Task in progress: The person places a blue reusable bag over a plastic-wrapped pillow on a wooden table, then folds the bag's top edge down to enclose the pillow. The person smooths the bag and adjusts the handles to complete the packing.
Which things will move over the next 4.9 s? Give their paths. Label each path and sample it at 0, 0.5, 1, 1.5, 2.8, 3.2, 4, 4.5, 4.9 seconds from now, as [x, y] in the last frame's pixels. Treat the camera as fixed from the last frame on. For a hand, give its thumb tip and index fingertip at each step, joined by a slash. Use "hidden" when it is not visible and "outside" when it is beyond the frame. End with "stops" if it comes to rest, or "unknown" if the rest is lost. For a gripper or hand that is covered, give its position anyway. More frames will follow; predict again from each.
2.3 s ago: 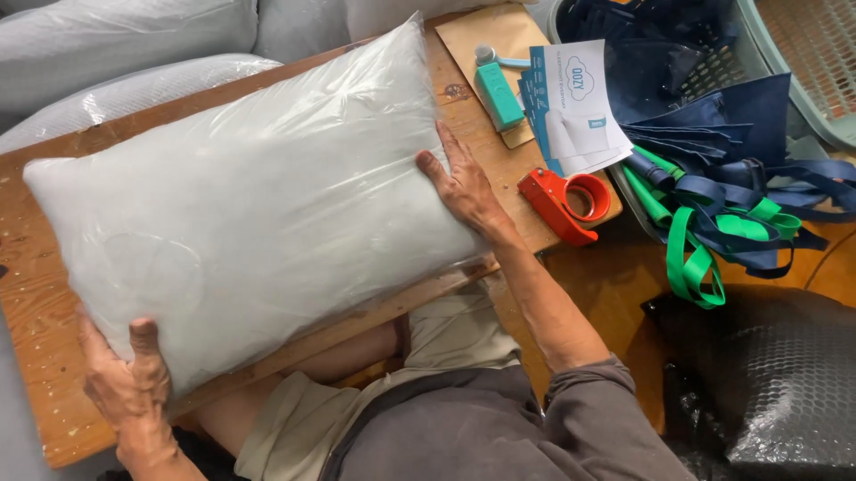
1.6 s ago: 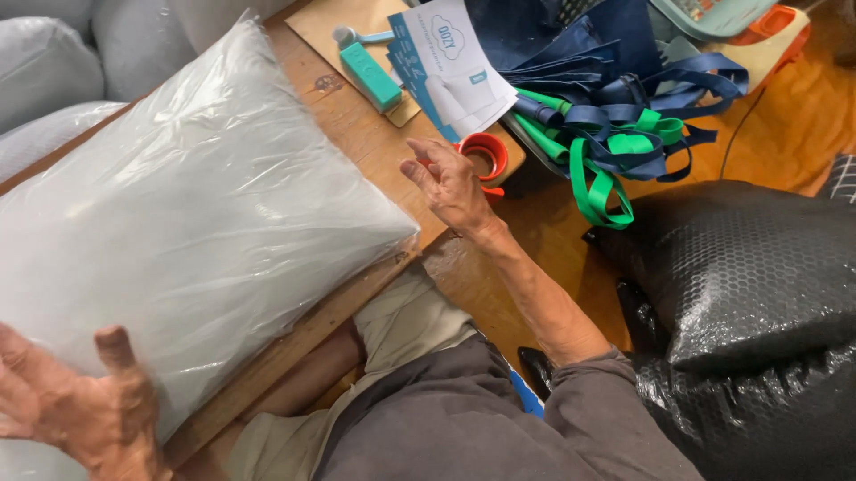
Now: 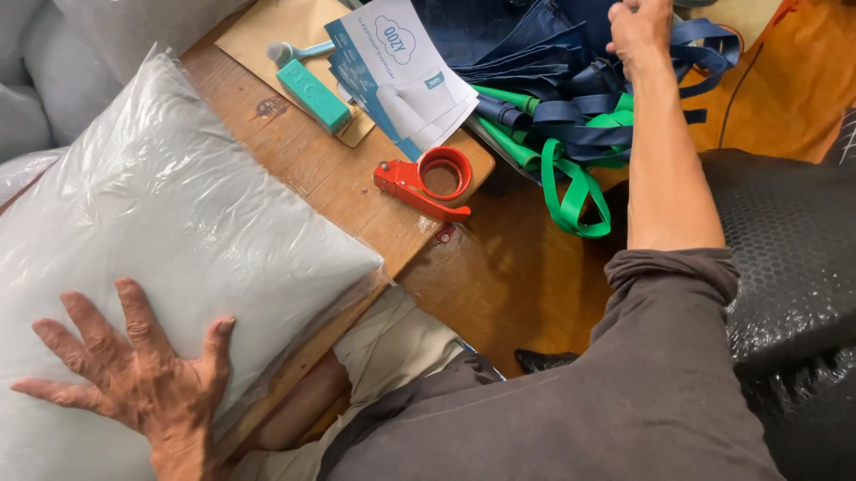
blue zippered bag with clear panel: [555, 29] [562, 46] [605, 45] [503, 171] [234, 273] [54, 364] [39, 367] outside outside
left hand: [228, 317]/[121, 276] [233, 324]/[123, 288] [230, 323]/[113, 289] [293, 277]/[382, 263] [46, 408]/outside outside outside outside [112, 471]/[70, 459]
right hand: [617, 10]/outside [624, 34]/[618, 34] outside [450, 281]/[458, 278] [423, 297]/[472, 257] [89, 480]/[38, 402] [209, 209]/[210, 185] [143, 381]/[127, 361] [194, 358]/[170, 341]

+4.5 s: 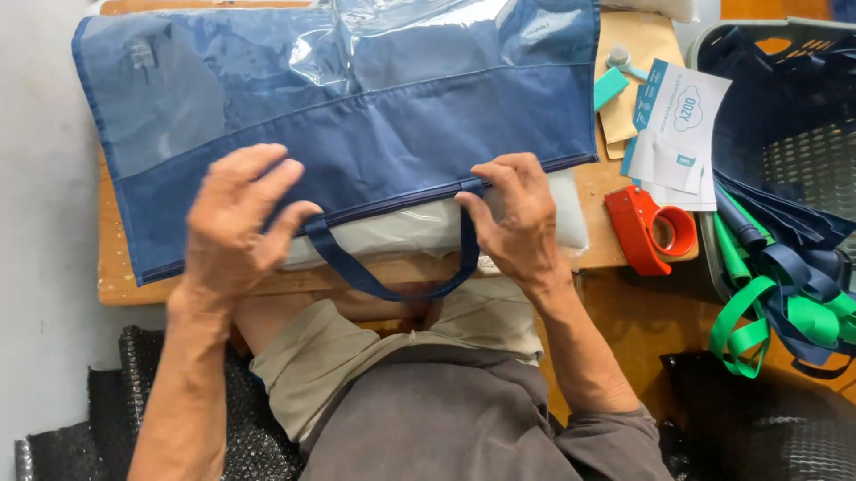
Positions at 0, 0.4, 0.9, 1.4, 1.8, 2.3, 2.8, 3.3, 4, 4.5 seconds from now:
left hand: [315, 203]/[295, 163] [367, 228]/[360, 197] [340, 258]/[354, 187] [355, 214]/[349, 199] [354, 222]/[350, 204] [491, 168]/[489, 150] [589, 146]/[585, 152] [592, 154]/[585, 156] [590, 153]/[585, 157] [600, 153]/[597, 156]
right hand: [460, 190]/[476, 169] [484, 204]/[487, 180] [514, 158]/[501, 153] [464, 144]/[472, 103] [476, 197]/[485, 155] [604, 167]/[597, 160] [577, 164]/[573, 158] [571, 161]/[574, 165] [585, 164]/[592, 161] [586, 163]/[595, 159]

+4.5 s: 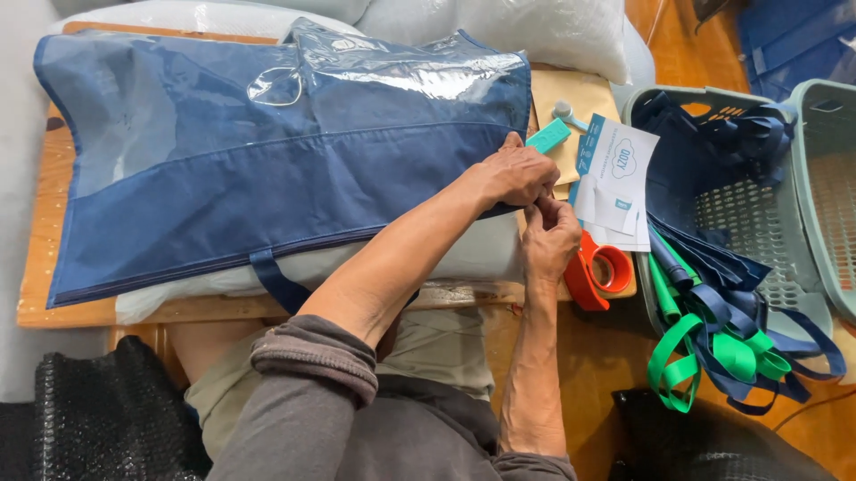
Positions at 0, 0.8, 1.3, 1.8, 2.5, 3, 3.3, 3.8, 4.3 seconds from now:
left hand: [543, 195]/[541, 197] [548, 196]/[547, 196] [553, 195]/[552, 196] [559, 193]/[559, 196] [424, 296]/[417, 268] [407, 244]/[370, 203] [391, 237]/[377, 205] [328, 255]/[332, 252] [228, 269]/[224, 272]
right hand: [530, 203]/[538, 200] [532, 212]/[532, 211] [440, 245]/[445, 243] [419, 254]/[425, 257] [423, 218]/[411, 204] [411, 223]/[411, 223] [410, 218]/[414, 221] stops

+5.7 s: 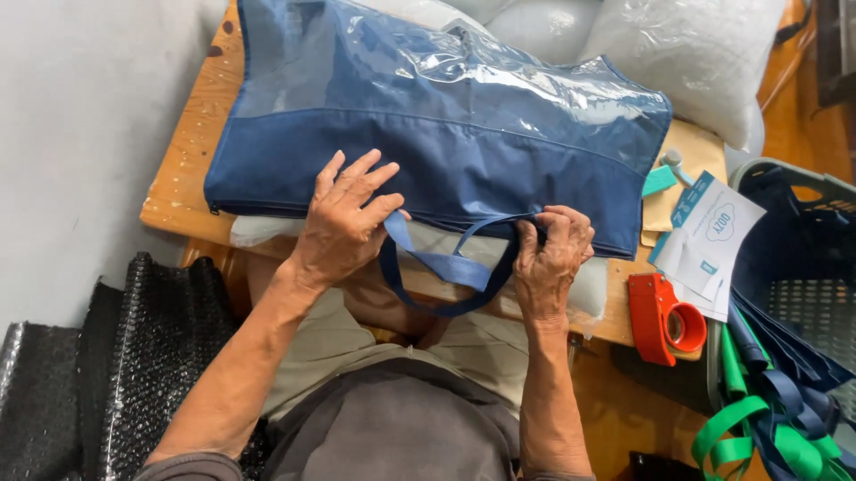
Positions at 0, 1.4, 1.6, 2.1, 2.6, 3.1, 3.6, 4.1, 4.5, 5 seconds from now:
blue zippered bag with clear panel: [435, 131] [441, 126] [438, 128] [438, 132] [445, 117] [478, 56] [451, 101] [454, 97] [457, 93] [449, 80]
left hand: [410, 211]/[402, 199] [398, 116]/[346, 88] [407, 154]/[372, 123] [402, 139]/[382, 140] [391, 192]/[385, 144] [359, 62]/[370, 58] [396, 163]/[376, 148] [382, 133]/[374, 150] [387, 131]/[371, 144] [378, 117]/[359, 119]
right hand: [524, 218]/[538, 223] [521, 149]/[538, 138] [518, 163]/[528, 145] [506, 241]/[524, 211] [558, 193]/[569, 195] [606, 102]/[627, 78] [564, 191]/[573, 188] [577, 209]/[597, 187] [562, 184]/[579, 171] [640, 147]/[638, 115]

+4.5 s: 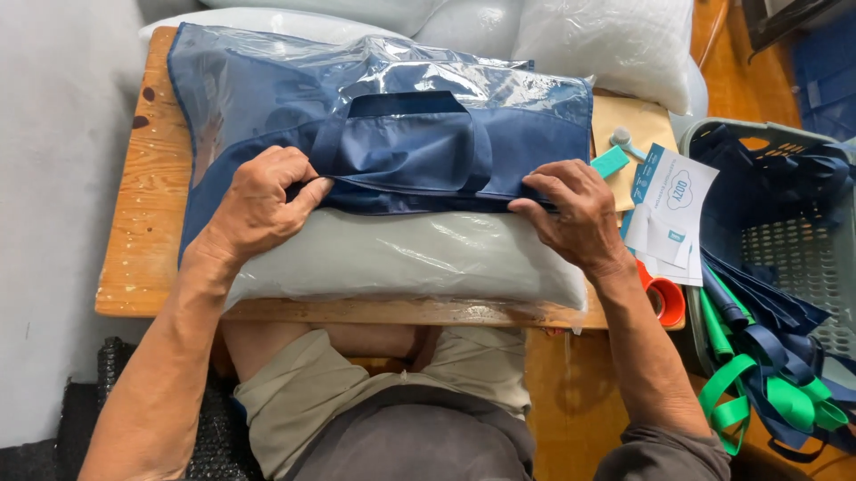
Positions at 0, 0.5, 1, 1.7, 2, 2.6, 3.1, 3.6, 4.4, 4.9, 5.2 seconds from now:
blue zippered bag with clear panel: [388, 130] [380, 114] [388, 51] [373, 11] [376, 1] outside [381, 3] [400, 22] [414, 13] [420, 25] [402, 27]
left hand: [327, 180]/[314, 195] [316, 166]/[296, 173] [244, 104]/[232, 120] [174, 76]/[147, 91] [190, 32]/[176, 39] outside outside/[228, 14] [247, 58]/[245, 67] [253, 56]/[239, 71] [239, 51]/[210, 83] [231, 47]/[201, 93]
right hand: [511, 199]/[525, 182] [584, 140]/[575, 110] [602, 79]/[598, 82] [588, 65]/[581, 60] [589, 67]/[584, 69] [592, 68]/[590, 72] [571, 61]/[581, 76] [570, 84]/[579, 89] [591, 107]/[593, 96] [599, 130]/[594, 102] [587, 141]/[589, 120]

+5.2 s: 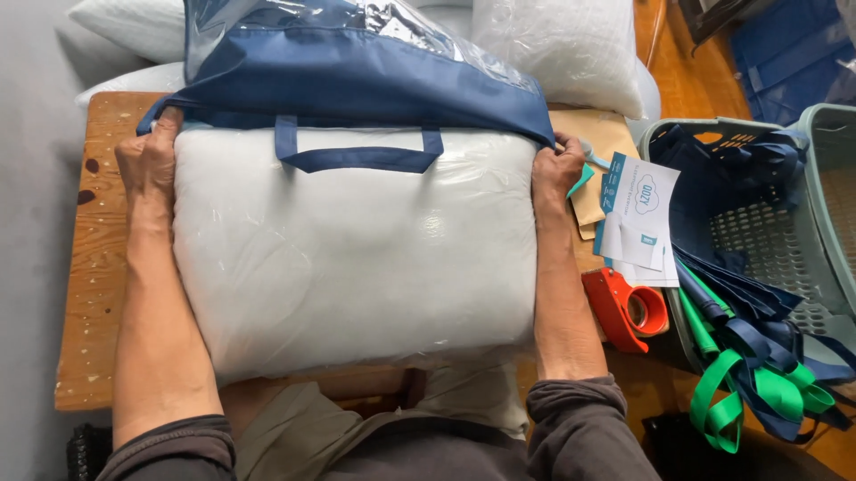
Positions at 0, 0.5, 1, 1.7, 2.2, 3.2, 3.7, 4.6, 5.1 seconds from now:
blue zippered bag with clear panel: [354, 67] [352, 67] [344, 80] [334, 64] [335, 68] [341, 73] [337, 83] [357, 98] [356, 105]
left hand: [178, 107]/[151, 158] [178, 112]/[153, 161] [157, 113]/[170, 141] [164, 117]/[167, 134] [167, 152]/[182, 173] [207, 179]/[195, 172] [148, 160]/[143, 146] [168, 187]/[164, 173] [165, 197]/[165, 181]
right hand: [552, 155]/[552, 134] [550, 158]/[554, 134] [554, 155]/[543, 131] [549, 142]/[550, 132] [542, 134]/[540, 122] [530, 148]/[540, 128] [539, 140]/[534, 132] [542, 157]/[541, 145] [555, 153]/[546, 161]

